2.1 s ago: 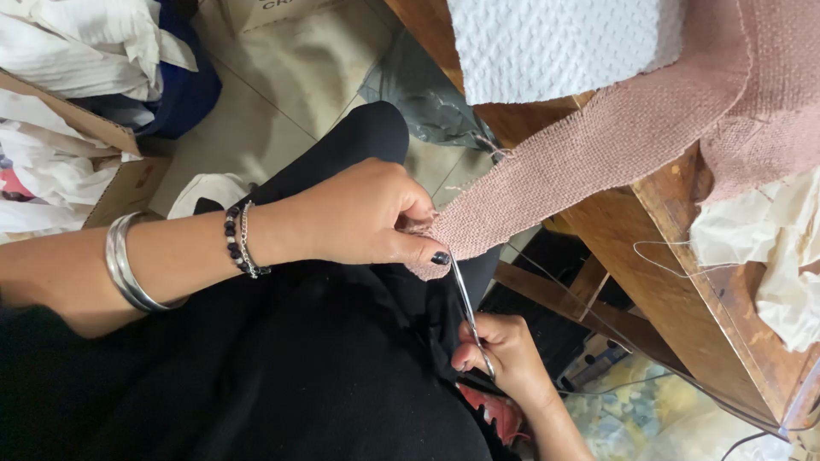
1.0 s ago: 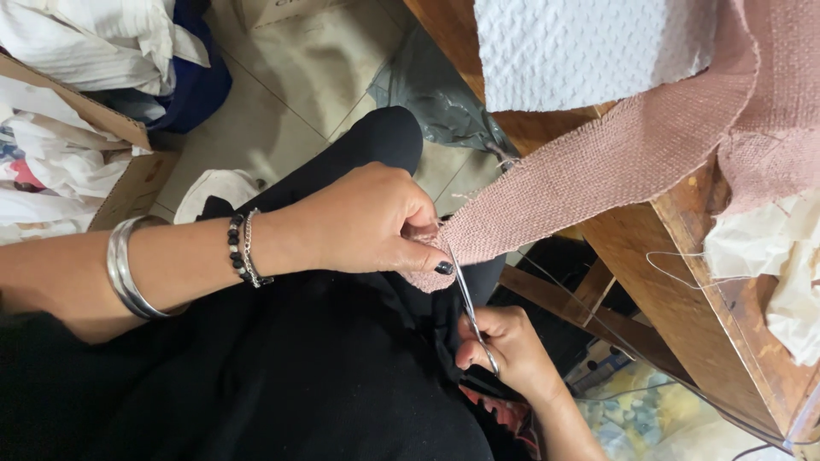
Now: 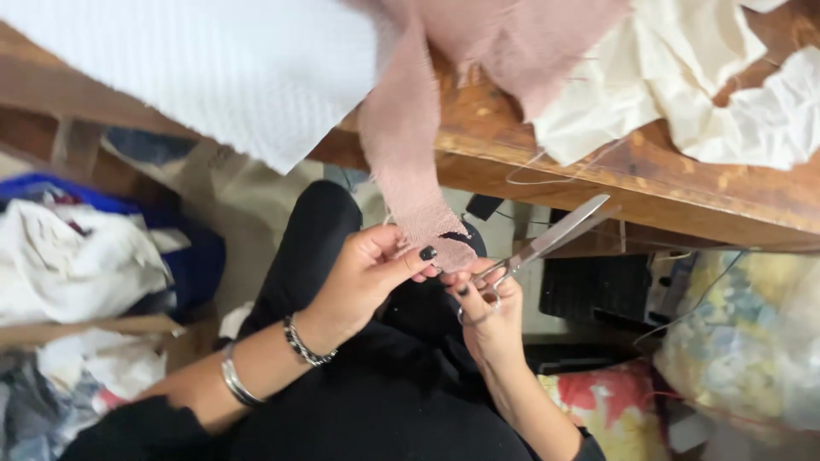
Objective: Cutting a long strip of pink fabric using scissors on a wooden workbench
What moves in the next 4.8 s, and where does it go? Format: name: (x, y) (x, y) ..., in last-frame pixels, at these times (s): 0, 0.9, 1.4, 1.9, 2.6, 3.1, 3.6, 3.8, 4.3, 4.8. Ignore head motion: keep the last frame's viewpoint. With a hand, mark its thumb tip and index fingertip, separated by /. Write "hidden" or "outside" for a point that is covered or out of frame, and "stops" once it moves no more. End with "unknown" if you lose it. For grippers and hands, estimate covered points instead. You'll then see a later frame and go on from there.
metal scissors: (519, 259) (553, 232) (549, 242) (527, 253) (506, 252) (520, 266) (473, 304) (476, 309) (477, 315) (472, 301)
long pink fabric strip: (401, 141) (388, 136) (379, 137) (410, 145) (407, 150) (406, 146) (413, 139) (426, 137) (431, 142) (441, 141)
left hand: (431, 256)/(426, 260) (458, 244)/(454, 231) (448, 242)/(448, 216) (433, 256)/(432, 254) (428, 251)/(423, 261) (424, 254)/(417, 258) (462, 243)/(449, 249) (476, 252)/(461, 252) (476, 243)/(461, 241) (485, 252)/(467, 258)
right hand: (454, 277)/(460, 267) (471, 245)/(481, 248) (470, 265)/(477, 264) (477, 269)/(474, 253) (454, 281)/(456, 274) (477, 287)/(477, 282) (456, 345)/(444, 322) (447, 331)/(447, 332) (442, 320)/(450, 322) (440, 320)/(445, 324)

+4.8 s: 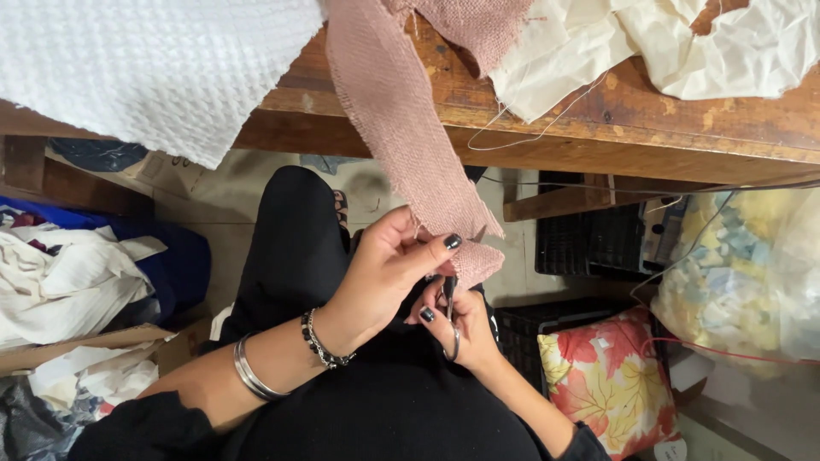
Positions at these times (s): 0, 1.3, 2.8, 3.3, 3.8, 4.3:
metal scissors: (450, 287) (462, 275) (450, 287) (445, 290) (436, 281) (433, 287)
long pink fabric strip: (395, 118) (402, 108) (382, 127) (376, 128) (371, 125) (369, 122)
left hand: (453, 238)/(436, 244) (476, 229)/(467, 218) (441, 230)/(434, 239) (417, 241)/(408, 244) (400, 254)/(364, 264) (376, 260)/(342, 270)
right hand: (416, 310)/(423, 313) (432, 297)/(426, 336) (422, 308)/(431, 346) (420, 321)/(433, 355) (418, 312)/(437, 340) (419, 321)/(443, 350)

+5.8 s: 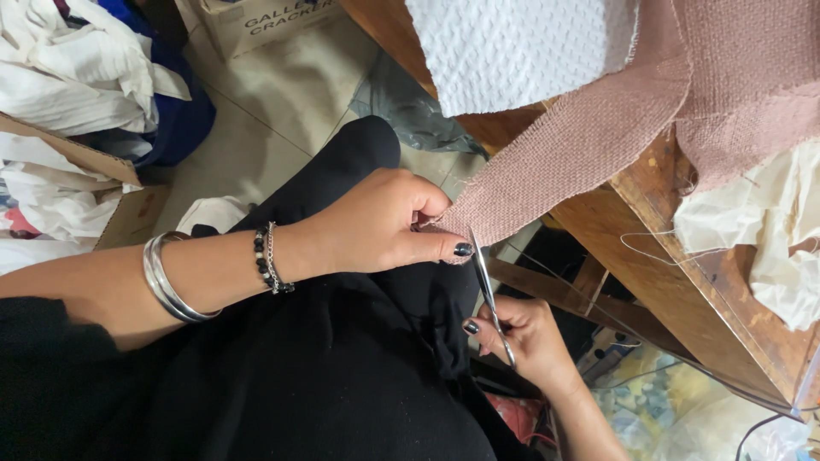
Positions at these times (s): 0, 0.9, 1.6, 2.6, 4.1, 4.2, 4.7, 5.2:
metal scissors: (488, 295) (494, 289) (496, 289) (560, 312) (541, 245) (536, 238) (586, 323) (596, 329)
long pink fabric strip: (574, 147) (575, 147) (573, 145) (554, 135) (552, 140) (550, 141) (579, 143) (583, 138)
left hand: (467, 256)/(397, 224) (462, 257)/(394, 232) (462, 249)/(390, 227) (495, 252)/(466, 270) (487, 246)/(468, 264) (487, 246)/(470, 264) (500, 256)/(499, 265) (535, 222)/(544, 211)
right hand: (467, 323)/(486, 345) (481, 317)/(506, 336) (485, 314)/(509, 334) (475, 292)/(490, 276) (492, 251)/(510, 247) (492, 250)/(508, 247) (510, 275)/(536, 256) (526, 273)/(532, 268)

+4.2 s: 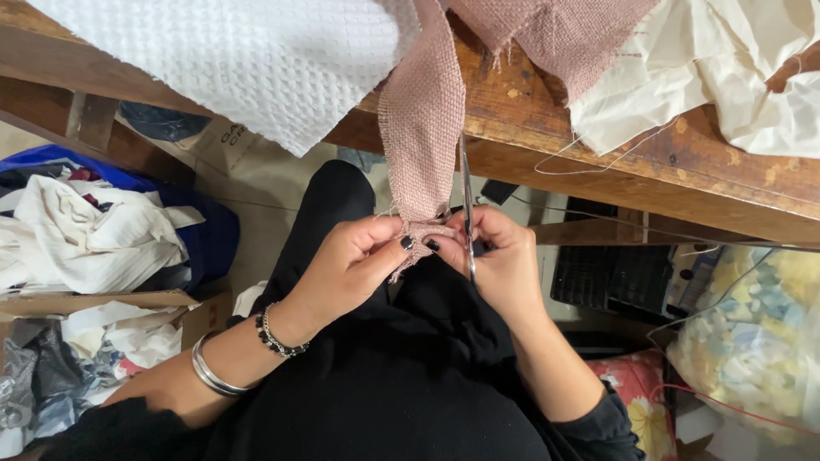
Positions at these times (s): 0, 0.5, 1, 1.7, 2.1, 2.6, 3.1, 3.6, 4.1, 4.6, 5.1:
metal scissors: (468, 211) (548, 269) (528, 275) (518, 202) (527, 248) (517, 251) (564, 253) (519, 300) (516, 270) (505, 265) (508, 269)
long pink fabric strip: (422, 128) (418, 125) (424, 117) (435, 110) (432, 112) (423, 124) (432, 116) (463, 100) (464, 93) (462, 94) (457, 95)
left hand: (407, 244)/(395, 266) (409, 250)/(402, 259) (418, 209)/(427, 194) (409, 227)/(421, 226) (406, 225)/(415, 226) (448, 236)/(432, 243) (494, 228)/(483, 235) (532, 217)/(522, 228) (540, 221)/(528, 213) (542, 222)/(525, 205) (541, 212)/(554, 192)
right hand: (432, 241)/(448, 231) (460, 256)/(475, 228) (445, 253)/(451, 245) (441, 207)/(454, 201) (442, 241)/(452, 230) (456, 267)/(467, 224) (515, 267)/(517, 257) (518, 346)/(482, 345) (499, 298)/(469, 312) (478, 291)/(460, 316) (479, 300)/(460, 330)

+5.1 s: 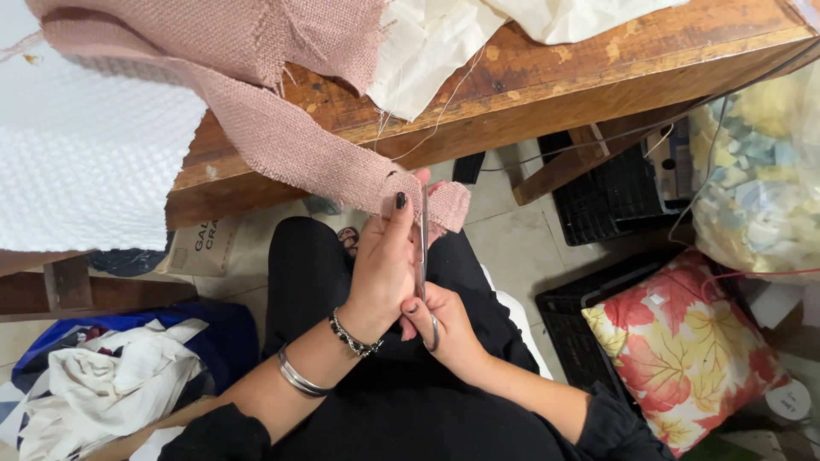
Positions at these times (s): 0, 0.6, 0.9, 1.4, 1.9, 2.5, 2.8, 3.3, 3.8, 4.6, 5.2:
metal scissors: (423, 256) (424, 258) (438, 302) (458, 186) (613, 51) (386, 197) (397, 197) (400, 205) (398, 206) (468, 183) (401, 239)
long pink fabric strip: (275, 138) (273, 136) (261, 143) (271, 156) (243, 161) (271, 180) (274, 178) (269, 168) (272, 171) (263, 161) (280, 128)
small pink fabric offcut: (447, 205) (450, 219) (428, 213) (421, 226) (433, 123) outside stops
left hand: (405, 197)/(423, 171) (396, 197)/(423, 170) (369, 198)/(397, 171) (366, 221)/(389, 185) (289, 254)/(320, 257) (292, 334)/(289, 294) (293, 298)/(294, 276) (299, 258)/(298, 253) (309, 260)/(292, 260) (335, 242)/(329, 217) (378, 215)/(375, 193)
right hand: (403, 298)/(408, 332) (415, 305)/(417, 341) (450, 359)/(466, 359) (415, 237)/(426, 226) (491, 74)/(507, 32) (333, 252)/(342, 242) (345, 253)/(352, 245) (349, 259)/(358, 252) (343, 254)/(350, 246) (420, 231)/(417, 225) (394, 300)/(396, 306)

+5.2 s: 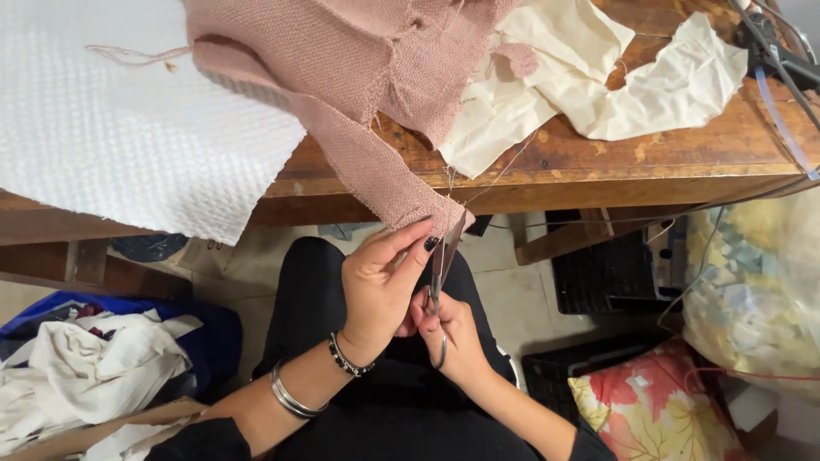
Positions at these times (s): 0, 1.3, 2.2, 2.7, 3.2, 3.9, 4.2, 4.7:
metal scissors: (439, 269) (435, 278) (413, 294) (411, 295) (418, 308) (395, 305) (407, 307) (419, 311)
long pink fabric strip: (361, 156) (363, 163) (344, 176) (329, 180) (326, 187) (306, 207) stops
left hand: (425, 244)/(427, 225) (413, 249)/(416, 227) (366, 274)/(376, 251) (342, 281)/(359, 260) (330, 289)/(348, 270) (305, 305)/(325, 290) (302, 311)/(318, 280) (300, 313)/(321, 302)
right hand: (430, 320)/(420, 329) (409, 318)/(415, 335) (399, 338)/(414, 347) (392, 338)/(414, 353) (402, 352)/(422, 364) (388, 360)/(420, 362) (401, 355)/(431, 372) (418, 360)/(449, 367)

